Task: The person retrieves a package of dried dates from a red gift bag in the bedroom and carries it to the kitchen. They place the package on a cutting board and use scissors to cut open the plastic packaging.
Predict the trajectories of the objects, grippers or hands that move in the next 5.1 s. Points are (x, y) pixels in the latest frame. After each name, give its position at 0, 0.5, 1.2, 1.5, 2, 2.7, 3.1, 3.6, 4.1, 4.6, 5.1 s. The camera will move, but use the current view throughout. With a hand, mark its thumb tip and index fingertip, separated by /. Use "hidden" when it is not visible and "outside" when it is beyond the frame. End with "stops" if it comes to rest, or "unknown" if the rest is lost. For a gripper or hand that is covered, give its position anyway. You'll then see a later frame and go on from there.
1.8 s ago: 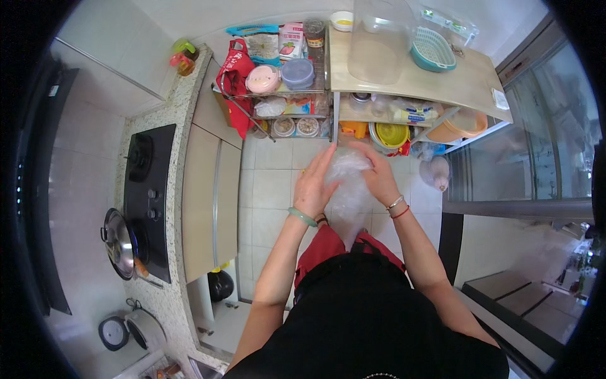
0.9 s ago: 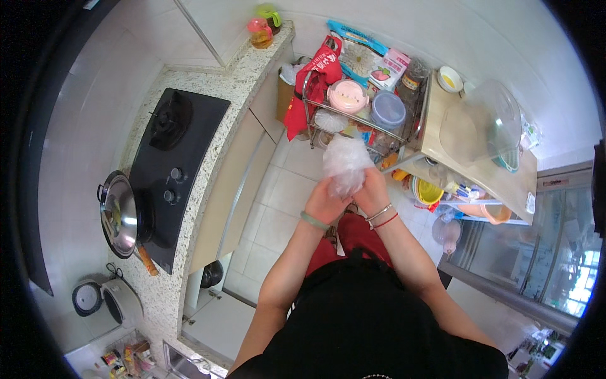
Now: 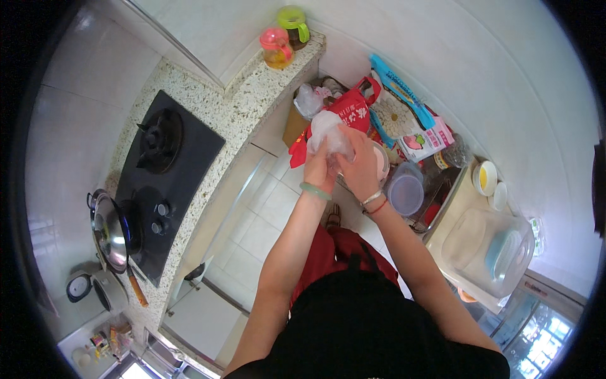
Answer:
crumpled clear plastic bag: (328, 133) (320, 86) hidden hidden hidden hidden hidden hidden hidden hidden hidden
left hand: (325, 139)/(325, 131) (300, 114)/(299, 112) (297, 127)/(294, 127) (295, 126)/(293, 126) (298, 125)/(294, 121) (239, 143)/(258, 119) (186, 271)/(179, 241) outside/(198, 378) outside outside outside
right hand: (338, 155)/(341, 129) (330, 90)/(328, 77) (303, 123)/(304, 114) (296, 127)/(297, 122) (296, 117)/(295, 115) (334, 94)/(301, 94) (231, 178)/(202, 192) (174, 345)/(175, 352) outside outside outside

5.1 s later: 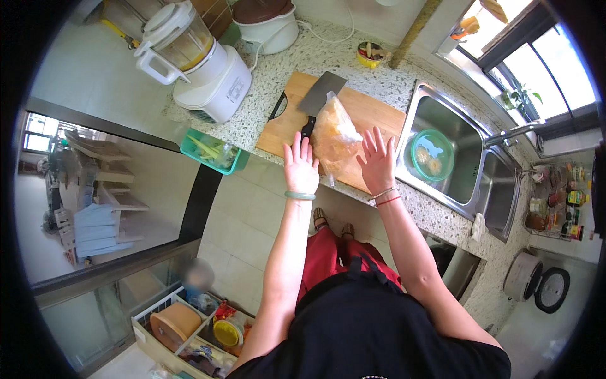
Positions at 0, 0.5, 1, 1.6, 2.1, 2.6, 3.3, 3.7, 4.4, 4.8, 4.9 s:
clear bag of yellow dried food: (335, 135) (335, 134) (261, 192) (249, 349) outside outside outside (288, 374) stops
left hand: (282, 145)/(298, 131) (294, 133)/(312, 125) (229, 226)/(236, 201) (260, 370)/(250, 354) outside outside outside outside/(292, 378) outside/(293, 374) outside outside
right hand: (393, 138)/(374, 127) (384, 126)/(361, 121) (296, 148)/(273, 153) (240, 340)/(234, 330) outside/(268, 373) outside/(279, 375) (284, 376)/(285, 371) (285, 369)/(282, 366) (270, 374)/(277, 371) outside outside

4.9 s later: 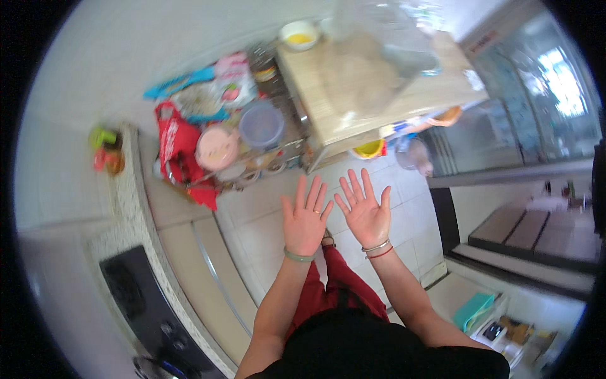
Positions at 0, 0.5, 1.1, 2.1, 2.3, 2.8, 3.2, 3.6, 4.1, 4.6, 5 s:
left hand: (284, 196)/(306, 176) (440, 175)/(458, 171) (527, 232)/(531, 237) (562, 199)/(563, 204) (566, 189)/(567, 193) (568, 168)/(569, 172) (571, 164)/(572, 166) (575, 157)/(576, 159) unknown

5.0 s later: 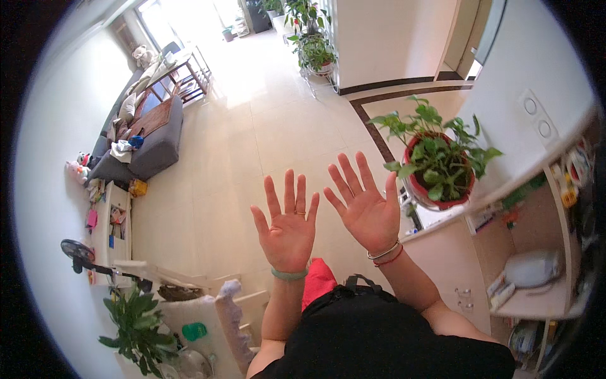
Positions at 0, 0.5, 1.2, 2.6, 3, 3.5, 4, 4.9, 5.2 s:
left hand: (252, 204)/(267, 174) (306, 48)/(321, 41) unknown

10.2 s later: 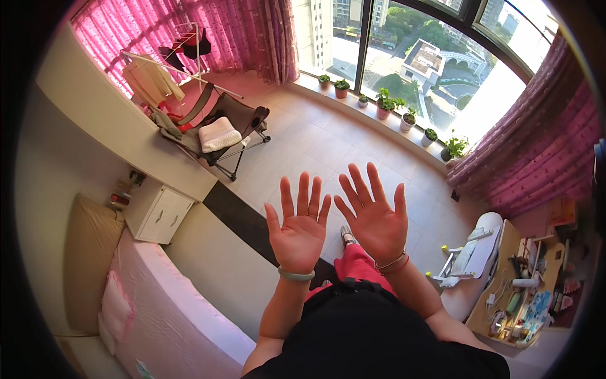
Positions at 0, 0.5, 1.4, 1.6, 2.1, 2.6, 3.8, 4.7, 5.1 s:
left hand: (266, 204)/(282, 176) (267, 127)/(274, 111) (225, 66)/(231, 59) (222, 67)/(226, 60) (218, 58)/(218, 55) (201, 79)/(200, 78) (181, 109)/(180, 110) (182, 117)/(174, 123) (190, 122)/(181, 125)
right hand: (402, 183)/(367, 163) (354, 92)/(326, 89) (290, 31)/(274, 34) (277, 31)/(263, 35) (240, 32)/(230, 41) (208, 57)/(204, 66) (180, 94)/(179, 102) (176, 121)/(171, 123) (181, 119)/(179, 121)

